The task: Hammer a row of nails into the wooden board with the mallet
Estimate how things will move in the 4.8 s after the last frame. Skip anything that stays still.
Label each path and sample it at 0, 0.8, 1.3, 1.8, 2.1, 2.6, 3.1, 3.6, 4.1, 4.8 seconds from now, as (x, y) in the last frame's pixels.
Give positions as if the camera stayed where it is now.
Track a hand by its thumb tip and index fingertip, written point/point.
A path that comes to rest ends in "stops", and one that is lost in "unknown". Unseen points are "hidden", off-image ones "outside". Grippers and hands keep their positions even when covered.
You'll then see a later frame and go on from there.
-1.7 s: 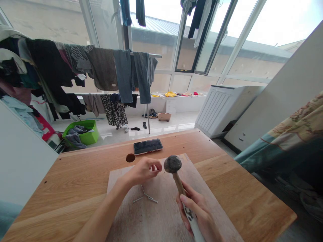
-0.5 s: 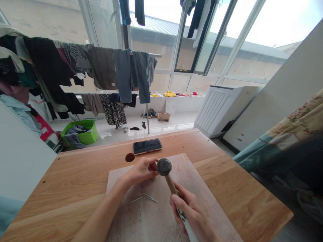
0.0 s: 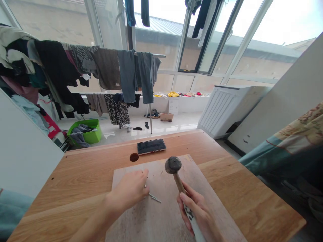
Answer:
rubber mallet with white grip: (181, 188) (180, 189) (177, 187) (167, 190) (167, 189) (172, 187) (172, 187) (172, 187) (166, 191) (162, 192)
steel nail: (145, 186) (148, 173) (153, 174) (152, 173) (152, 173) (154, 175) stops
steel nail: (152, 196) (152, 196) (152, 196) (152, 196) (152, 196) (153, 193) (144, 177) (147, 176) stops
left hand: (144, 184)/(145, 184) (152, 174)/(155, 175) (153, 175)/(155, 175) (153, 176)/(156, 171) (153, 176)/(155, 169) (144, 193)/(146, 193) (139, 178)/(143, 182) (145, 175)/(149, 179) (146, 177)/(151, 172) (148, 180)/(148, 172)
right hand: (180, 191)/(173, 180) (180, 192)/(173, 181) (176, 190)/(169, 179) (165, 193)/(158, 185) (166, 193)/(159, 184) (171, 189)/(164, 179) (171, 190)/(165, 180) (170, 190)/(163, 181) (166, 194)/(159, 184) (163, 198)/(155, 187)

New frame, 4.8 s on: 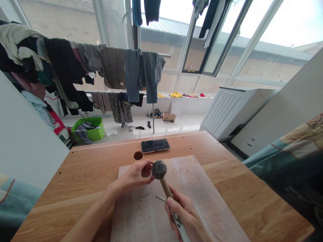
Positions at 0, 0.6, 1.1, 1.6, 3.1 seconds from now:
rubber mallet with white grip: (167, 191) (175, 186) (175, 187) (174, 187) (164, 189)
steel nail: (160, 198) (163, 199) (143, 176) (146, 176) (146, 177)
left hand: (152, 178)/(153, 170) (158, 199)/(161, 201) (137, 176)/(139, 180) (143, 176)/(146, 181) (141, 194)/(139, 186)
right hand: (168, 196)/(159, 185) (175, 189)/(168, 179) (174, 190)/(168, 180) (173, 190)/(167, 180) (162, 193)/(157, 183)

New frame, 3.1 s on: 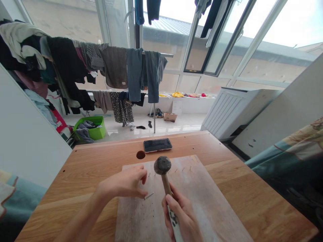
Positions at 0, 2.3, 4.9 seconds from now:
rubber mallet with white grip: (168, 188) (153, 195) (196, 210)
steel nail: (149, 196) (140, 174) (145, 172)
left hand: (144, 193)/(143, 184) (141, 180)/(142, 177) unknown
right hand: (167, 192)/(160, 182) (155, 201)/(145, 187) (238, 224)/(228, 211)

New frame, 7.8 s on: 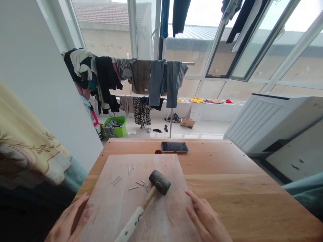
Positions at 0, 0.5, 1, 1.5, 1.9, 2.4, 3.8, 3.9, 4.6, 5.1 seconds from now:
rubber mallet with white grip: (149, 196) (149, 196) (149, 196) (149, 196) (201, 205) (227, 209) (219, 208) (219, 207) (224, 179) (222, 185)
pale wooden board: (139, 198) (129, 200) (177, 204) (176, 201) stops
right hand: (191, 207)/(186, 192) (182, 213)/(175, 198) (239, 215)/(234, 205) (193, 213)/(189, 201) (193, 208)/(194, 217) (226, 217)/(228, 214) (216, 211)/(212, 208) (216, 211)/(212, 208) (220, 169)/(216, 171) (216, 172)/(213, 175)

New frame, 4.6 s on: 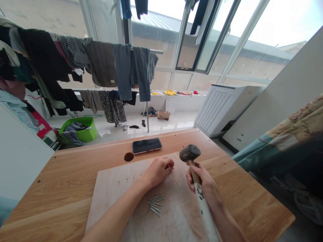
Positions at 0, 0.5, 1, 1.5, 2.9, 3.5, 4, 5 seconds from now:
rubber mallet with white grip: (195, 176) (193, 183) (189, 187) (189, 186) (190, 186) (190, 186) (191, 186) (188, 187)
steel nail: hidden hidden hidden hidden (162, 198) (169, 185) (175, 185) (164, 168)
left hand: (172, 169)/(174, 169) (174, 168)/(174, 170) (170, 168)/(174, 172) (172, 169)/(175, 171) (158, 198)/(156, 194) (160, 174)/(162, 174) (172, 185)/(173, 187) (163, 169)/(166, 170)
right hand: (190, 165)/(188, 167) (187, 169)/(186, 172) (182, 172)/(181, 174) (182, 172)/(181, 174) (184, 172)/(183, 173) (184, 171)/(182, 173) (185, 171)/(184, 172) (182, 173)/(180, 174)

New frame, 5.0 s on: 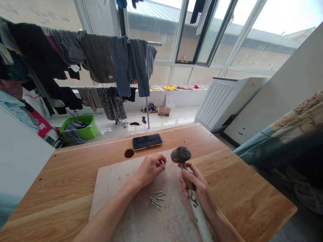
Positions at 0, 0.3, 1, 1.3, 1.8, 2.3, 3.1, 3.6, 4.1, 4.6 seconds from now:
rubber mallet with white grip: (189, 182) (187, 182) (182, 183) (182, 183) (181, 183) (183, 182) (185, 181) (185, 182) (184, 181) (171, 183)
left hand: (163, 165)/(166, 165) (163, 165)/(166, 165) (162, 165)/(167, 156) (162, 165)/(168, 157) (162, 165)/(168, 157) (163, 168)/(165, 160) (150, 172)/(154, 171) (157, 164)/(159, 166) (156, 166)/(160, 166) (153, 168)/(158, 163)
right hand: (183, 168)/(181, 168) (181, 169)/(179, 169) (176, 171)/(173, 170) (176, 171)/(172, 171) (176, 171)/(172, 171) (177, 170)/(175, 170) (179, 169)/(176, 167) (179, 170)/(175, 168) (178, 169)/(175, 169) (165, 173)/(164, 173)

